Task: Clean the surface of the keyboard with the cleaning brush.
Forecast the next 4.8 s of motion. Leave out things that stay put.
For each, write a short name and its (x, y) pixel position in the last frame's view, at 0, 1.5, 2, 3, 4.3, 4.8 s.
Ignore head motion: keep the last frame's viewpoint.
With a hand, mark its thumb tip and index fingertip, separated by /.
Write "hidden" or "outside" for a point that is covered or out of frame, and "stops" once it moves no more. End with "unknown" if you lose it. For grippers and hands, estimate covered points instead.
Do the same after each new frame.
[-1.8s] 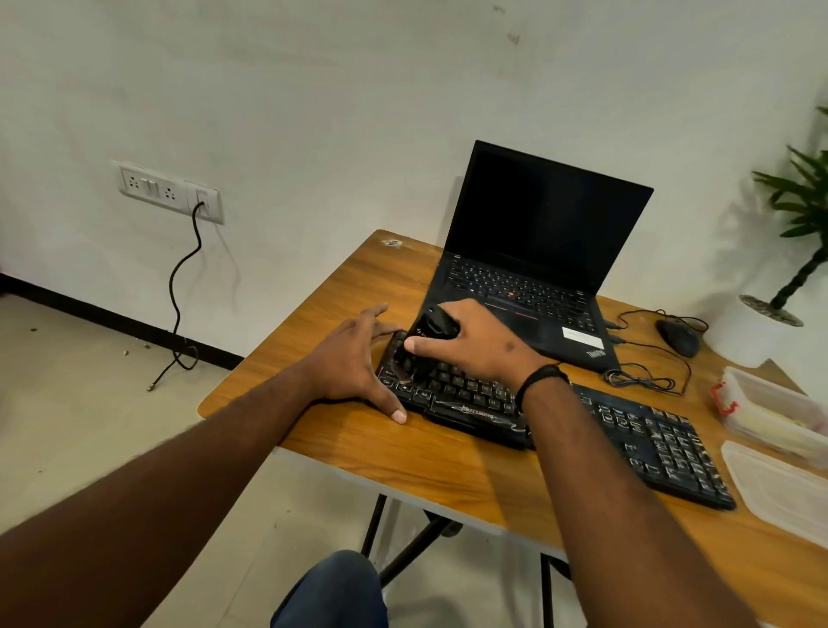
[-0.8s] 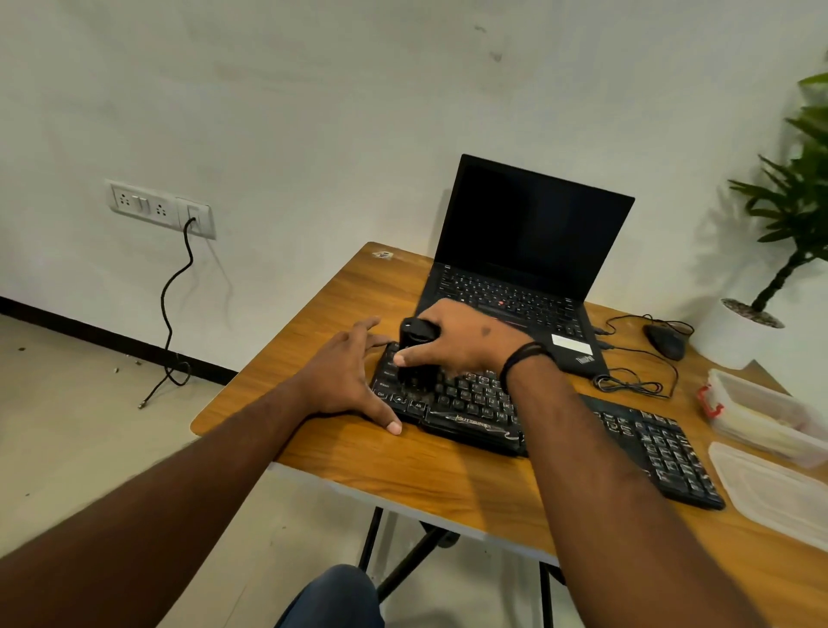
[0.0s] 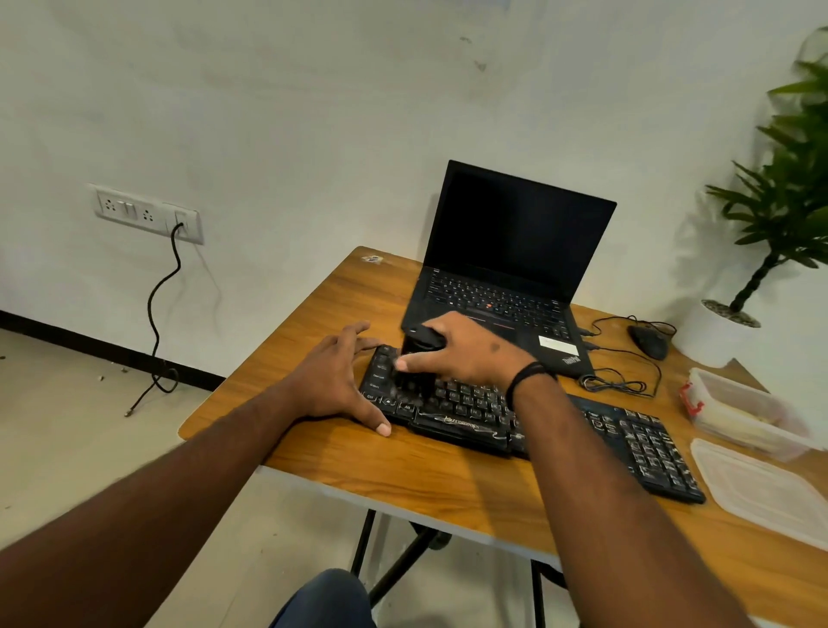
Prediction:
black cleaning brush: (419, 354) (460, 346) (426, 351) (418, 357) (425, 350) (409, 342)
right hand: (396, 364)/(415, 365) (446, 324)/(463, 354) (415, 335)/(437, 354) (401, 340)/(427, 358) (416, 321)/(433, 343) (390, 324)/(420, 351)

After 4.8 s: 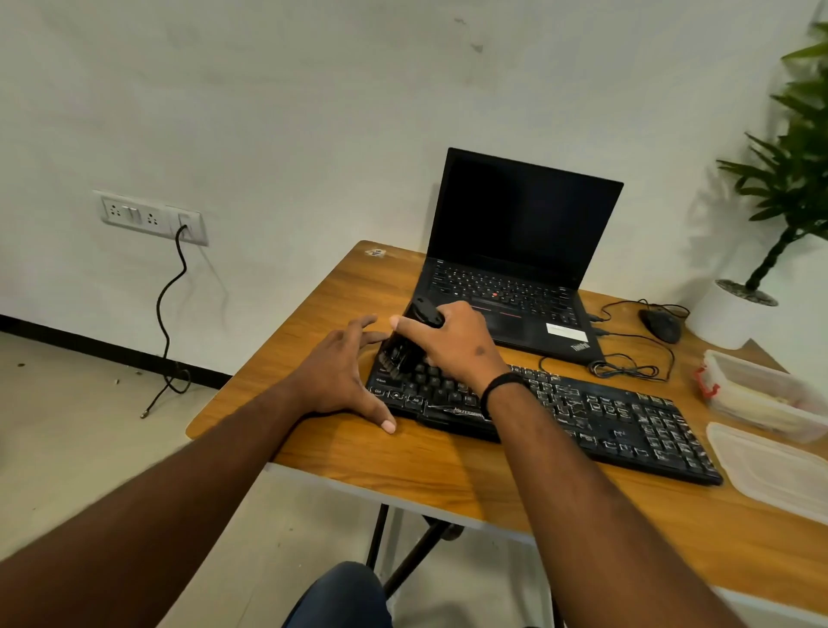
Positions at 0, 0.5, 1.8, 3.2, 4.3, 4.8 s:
black cleaning brush: (411, 334) (388, 341) (398, 358) (431, 329) (446, 354) (450, 379)
left hand: (398, 431)/(379, 314) (394, 432)/(382, 327) (392, 433)/(380, 321) (393, 432)/(379, 322) (424, 435)/(392, 316) (425, 428)/(388, 312)
right hand: (392, 316)/(423, 343) (363, 342)/(398, 354) (377, 358)/(413, 371) (409, 320)/(436, 339) (430, 340)/(467, 369) (427, 366)/(460, 389)

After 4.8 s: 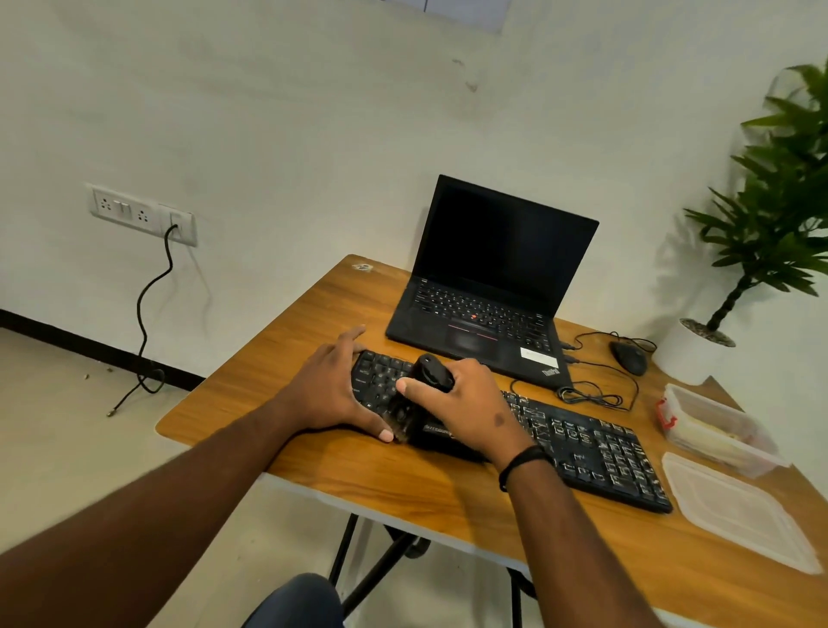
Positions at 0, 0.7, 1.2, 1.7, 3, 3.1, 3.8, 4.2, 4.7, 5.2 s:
black cleaning brush: (420, 392) (439, 393) (467, 397) (501, 411) (508, 430) (492, 422) (500, 424) (489, 416) (474, 412) (427, 391)
right hand: (399, 379)/(429, 403) (421, 383)/(449, 408) (446, 384)/(471, 408) (482, 389)/(509, 422) (507, 399)/(517, 436) (486, 393)/(492, 430) (499, 396)/(506, 432) (488, 386)/(497, 420) (473, 380)/(483, 413) (418, 358)/(432, 386)

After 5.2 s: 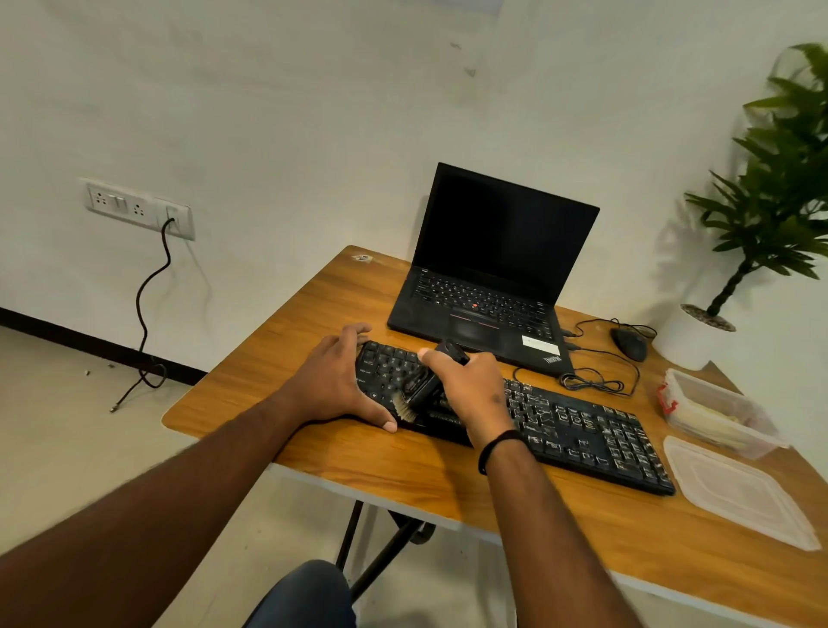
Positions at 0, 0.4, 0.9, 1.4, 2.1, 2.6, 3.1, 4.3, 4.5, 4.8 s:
black cleaning brush: (431, 379) (501, 406) (525, 400) (501, 318) (508, 338) (502, 332) (472, 341) (487, 340) (468, 341) (482, 341)
left hand: (398, 430)/(373, 326) (402, 430)/(376, 326) (454, 433)/(421, 321) (455, 433)/(427, 318) (454, 425)/(418, 321) stops
right hand: (421, 346)/(435, 375) (517, 381)/(503, 425) (514, 397)/(510, 403) (494, 302)/(499, 323) (494, 328)/(505, 324) (488, 325)/(499, 324) (459, 330)/(468, 325) (475, 331)/(481, 325) (456, 330)/(463, 324) (471, 328)/(478, 321)

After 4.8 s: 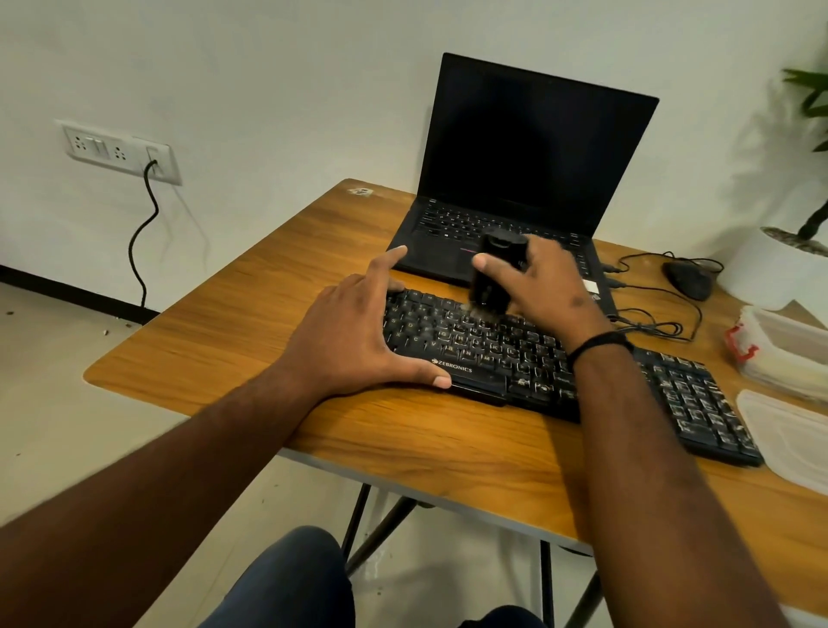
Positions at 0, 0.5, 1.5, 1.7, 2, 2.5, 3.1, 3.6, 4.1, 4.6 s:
black cleaning brush: (495, 272) (482, 266) (525, 274) (507, 284) (526, 279) (523, 291) (532, 293) (522, 288) (503, 288) (502, 289)
left hand: (453, 380)/(407, 247) (454, 381)/(409, 247) (439, 402)/(427, 263) (422, 404)/(456, 282) (451, 257)/(459, 253) (399, 389)/(471, 300) (415, 366)/(453, 299) (413, 364)/(452, 296) (415, 368)/(457, 297) (412, 373)/(459, 297)
right hand: (479, 254)/(491, 247) (468, 253)/(475, 239) (529, 243)/(534, 253) (492, 260)/(506, 275) (517, 254)/(531, 275) (503, 266)/(523, 282) (509, 269)/(525, 285) (501, 265)/(523, 282) (486, 262)/(507, 284) (483, 268)/(504, 288)

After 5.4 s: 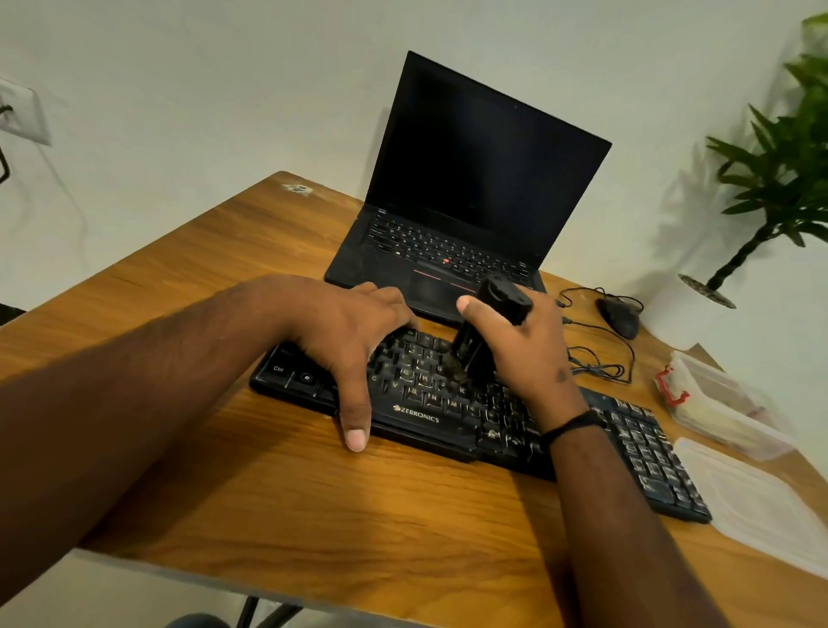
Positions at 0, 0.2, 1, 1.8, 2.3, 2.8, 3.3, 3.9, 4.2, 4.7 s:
black cleaning brush: (486, 326) (473, 320) (457, 317) (450, 317) (483, 330) (444, 334) (465, 333) (442, 351) (456, 350) (461, 329)
left hand: (356, 440)/(425, 329) (358, 438)/(428, 328) (360, 435)/(420, 321) (360, 415)/(404, 327) (364, 404)/(405, 326) (366, 401)/(412, 325) (362, 407)/(409, 331) (356, 441)/(418, 345) (362, 439)/(422, 347) (356, 441)/(427, 340)
right hand: (463, 295)/(486, 324) (452, 289)/(478, 322) (430, 319)/(430, 310) (412, 321)/(429, 323) (451, 331)/(461, 328) (428, 317)/(431, 322) (433, 327)/(444, 339) (413, 365)/(410, 352) (428, 361)/(420, 348) (429, 337)/(429, 330)

